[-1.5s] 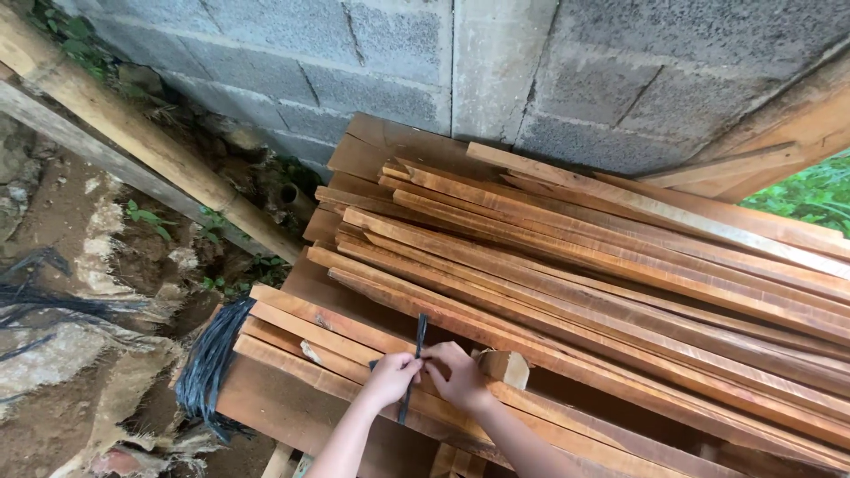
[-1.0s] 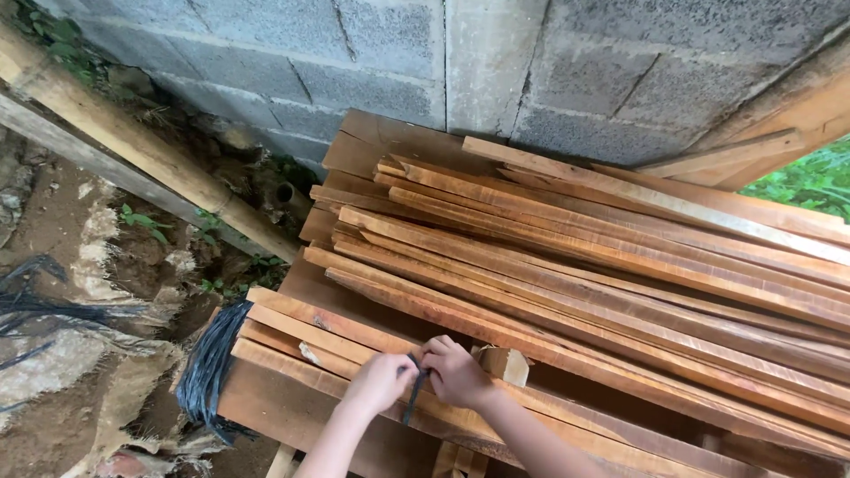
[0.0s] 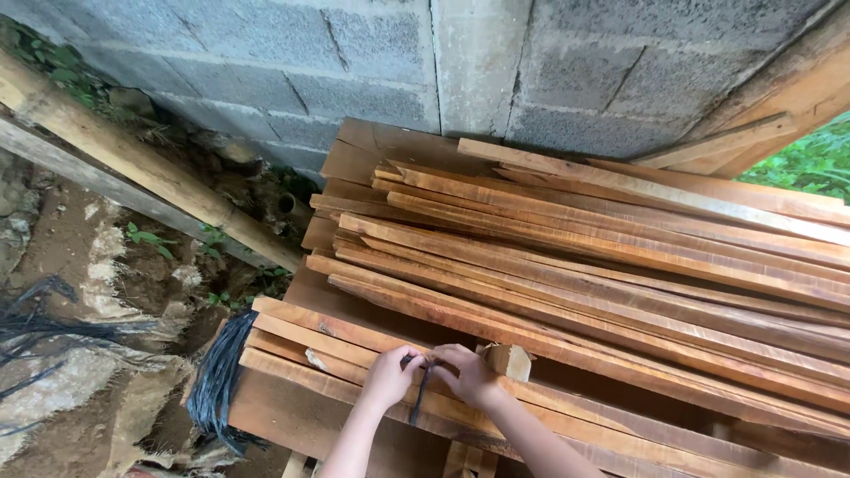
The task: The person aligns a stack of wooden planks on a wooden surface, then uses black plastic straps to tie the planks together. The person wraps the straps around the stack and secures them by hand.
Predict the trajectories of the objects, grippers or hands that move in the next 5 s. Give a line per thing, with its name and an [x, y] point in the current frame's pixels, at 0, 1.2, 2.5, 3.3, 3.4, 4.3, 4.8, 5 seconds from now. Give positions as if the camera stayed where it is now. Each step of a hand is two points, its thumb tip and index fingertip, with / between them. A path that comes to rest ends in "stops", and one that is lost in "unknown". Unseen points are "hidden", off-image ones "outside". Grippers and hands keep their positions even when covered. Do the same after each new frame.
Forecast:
left hand: [422, 359]/[420, 358] [430, 362]/[422, 381] [435, 377]/[430, 398] [437, 384]/[436, 409] [436, 384]/[437, 409] [437, 381]/[439, 405] [435, 380]/[436, 403] [428, 376]/[432, 401]
right hand: [433, 372]/[430, 356] [446, 333]/[446, 342] [442, 351]/[445, 349] [445, 327]/[441, 334] [446, 326]/[443, 332] [439, 335]/[438, 345] [443, 331]/[438, 338] [445, 326]/[440, 335]

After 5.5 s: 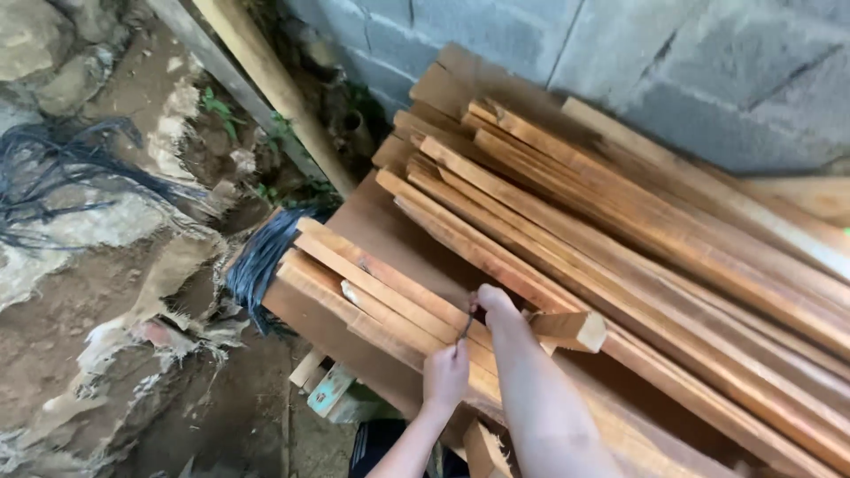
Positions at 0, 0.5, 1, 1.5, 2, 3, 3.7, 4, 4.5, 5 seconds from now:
stack of wooden planks: [564, 432] [588, 423] stops
left hand: [465, 337]/[461, 358] [444, 325]/[441, 335] [473, 279]/[467, 273] [457, 309]/[451, 314] [467, 307]/[460, 312] [469, 311]/[462, 313] [467, 312]/[464, 309] [454, 304]/[453, 301] [454, 297]/[447, 297] [479, 307]/[473, 309]
right hand: [478, 292]/[470, 297] [475, 285]/[470, 293] [466, 304]/[468, 320] [471, 298]/[471, 309] [473, 307]/[476, 307] [468, 322]/[472, 321] [481, 317]/[491, 319] [478, 337]/[484, 338] [476, 339]/[484, 346] [487, 289]/[478, 297]

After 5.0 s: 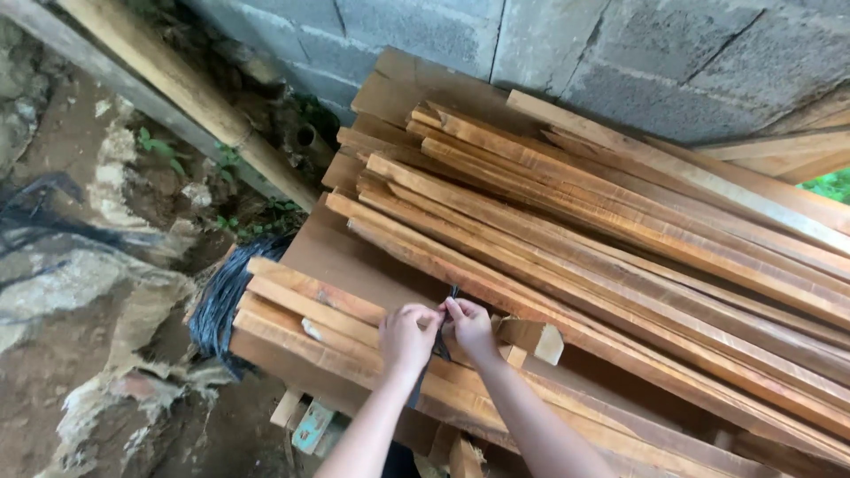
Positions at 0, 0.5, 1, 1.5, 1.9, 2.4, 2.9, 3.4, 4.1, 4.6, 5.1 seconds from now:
stack of wooden planks: [551, 429] [551, 429] [551, 429] [551, 423] [554, 417] [550, 419] [541, 432] [560, 405] stops
black plastic strap: hidden hidden hidden hidden hidden hidden hidden hidden [281, 298] [265, 327] [452, 340]
left hand: [438, 322]/[433, 324] [439, 325]/[437, 325] [436, 333]/[432, 333] [371, 367]/[371, 379] [365, 367]/[380, 359] [368, 362]/[380, 355] [340, 387]/[346, 385] [204, 340]/[208, 335] [231, 330]/[223, 310] [233, 330]/[225, 310] [322, 371]/[315, 352]
right hand: [449, 299]/[441, 308] [445, 299]/[439, 310] [443, 298]/[436, 306] [409, 347]/[437, 347] [411, 351]/[438, 353] [405, 348]/[447, 345] [350, 343]/[356, 310] [242, 335]/[255, 326] [274, 314]/[279, 317] [273, 351]/[270, 340] [451, 356]/[470, 369]

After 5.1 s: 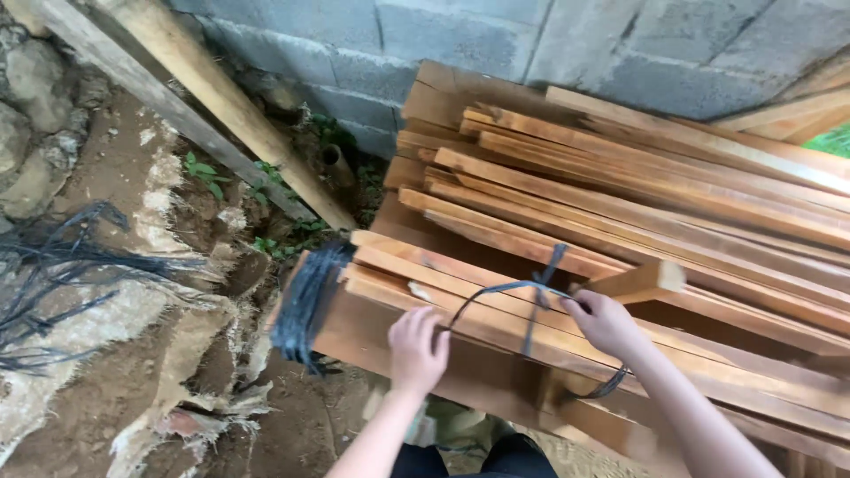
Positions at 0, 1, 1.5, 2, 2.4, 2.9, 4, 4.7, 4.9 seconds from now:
stack of wooden planks: [657, 356] [682, 372] [681, 380] [658, 390] [646, 384] stops
black plastic strap: [555, 292] [625, 365] [749, 431] [747, 430] [737, 430] [729, 430] [727, 452] outside outside
left hand: [445, 333]/[436, 317] [547, 360]/[512, 310] [713, 379]/[676, 344] [714, 445]/[732, 359] [719, 447]/[733, 361] [798, 416]/[742, 369] [745, 455]/[778, 375] stops
right hand: [559, 305]/[575, 316] [633, 376]/[642, 355] [740, 446]/[709, 455] [780, 423]/[733, 432] [767, 419]/[718, 428] [770, 426]/[720, 426] [787, 446]/[723, 454] outside [670, 458]/[669, 464]

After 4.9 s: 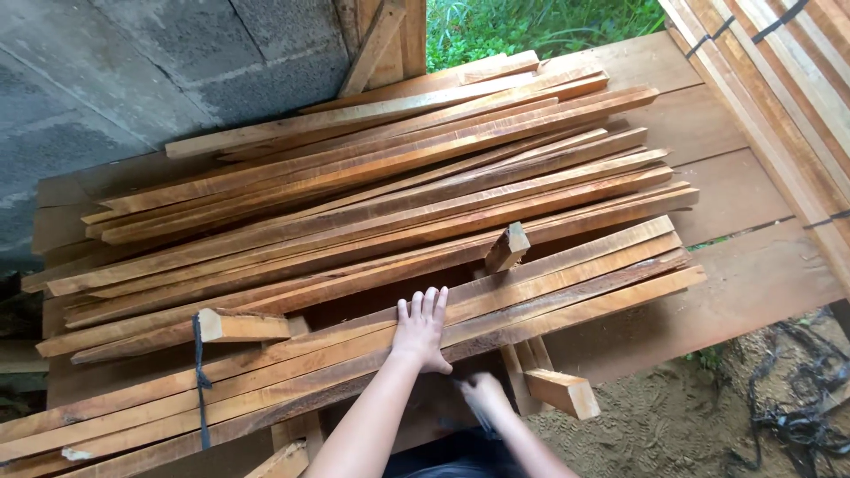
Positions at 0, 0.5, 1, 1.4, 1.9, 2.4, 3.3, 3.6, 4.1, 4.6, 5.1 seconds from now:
black plastic strap: [483, 418] [478, 401] [474, 388] [446, 285] [436, 266] [444, 266] [439, 254] [448, 297] [438, 277] [438, 265] [430, 271]
left hand: [449, 374]/[442, 288] [451, 370]/[435, 284] [448, 294]/[433, 299] [455, 286]/[453, 289] [435, 271]/[438, 279] [439, 277]/[442, 287] [435, 261]/[439, 275] [422, 271]/[429, 280] [427, 266]/[426, 269] [432, 271]/[429, 271] [436, 269]/[444, 282]
right hand: [460, 386]/[467, 389] [459, 367]/[462, 359] [459, 369]/[469, 351] [457, 369]/[467, 357] [458, 373]/[461, 371] [457, 353]/[468, 378] [449, 335]/[444, 338] [456, 279]/[440, 279] [439, 292]/[429, 279] [437, 276]/[431, 272] [440, 276]/[435, 272]

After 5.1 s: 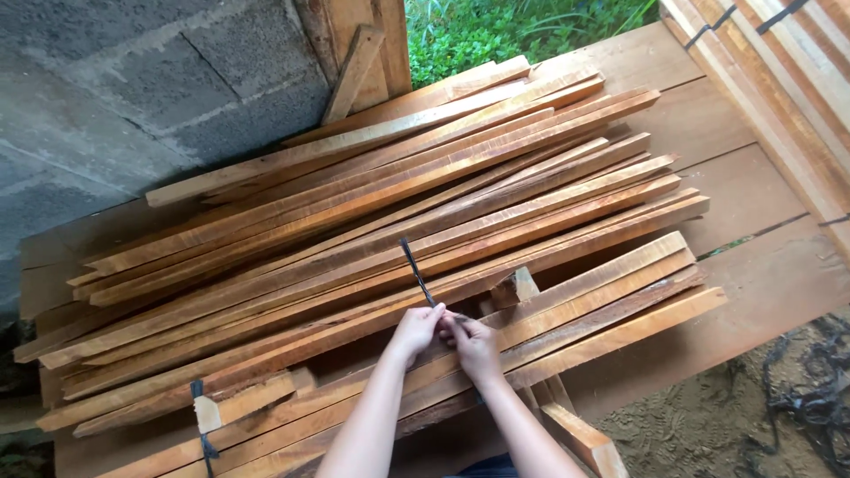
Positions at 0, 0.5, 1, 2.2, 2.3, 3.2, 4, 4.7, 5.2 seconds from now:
stack of wooden planks: [388, 408] [388, 408] [388, 408] [388, 408] [388, 408] [388, 408] [388, 408] [391, 419] [390, 425]
black plastic strap: [437, 311] [443, 321] [439, 323] [446, 334] [449, 333] [446, 336] [446, 341] [453, 356] [453, 354]
left hand: [443, 307]/[453, 319] [441, 321]/[444, 321] [448, 326]/[448, 325] [437, 304]/[443, 317] [437, 303]/[443, 316] [438, 312]/[446, 320] [440, 322]/[448, 332] [448, 325]/[453, 329] [444, 317]/[450, 329]
right hand: [449, 319]/[443, 314] [445, 332]/[450, 322] [465, 328]/[467, 331] [461, 360]/[455, 357] [458, 359]/[457, 355] [455, 352]/[454, 351] [452, 358]/[453, 355] [459, 376]/[458, 376] [462, 376]/[458, 379]

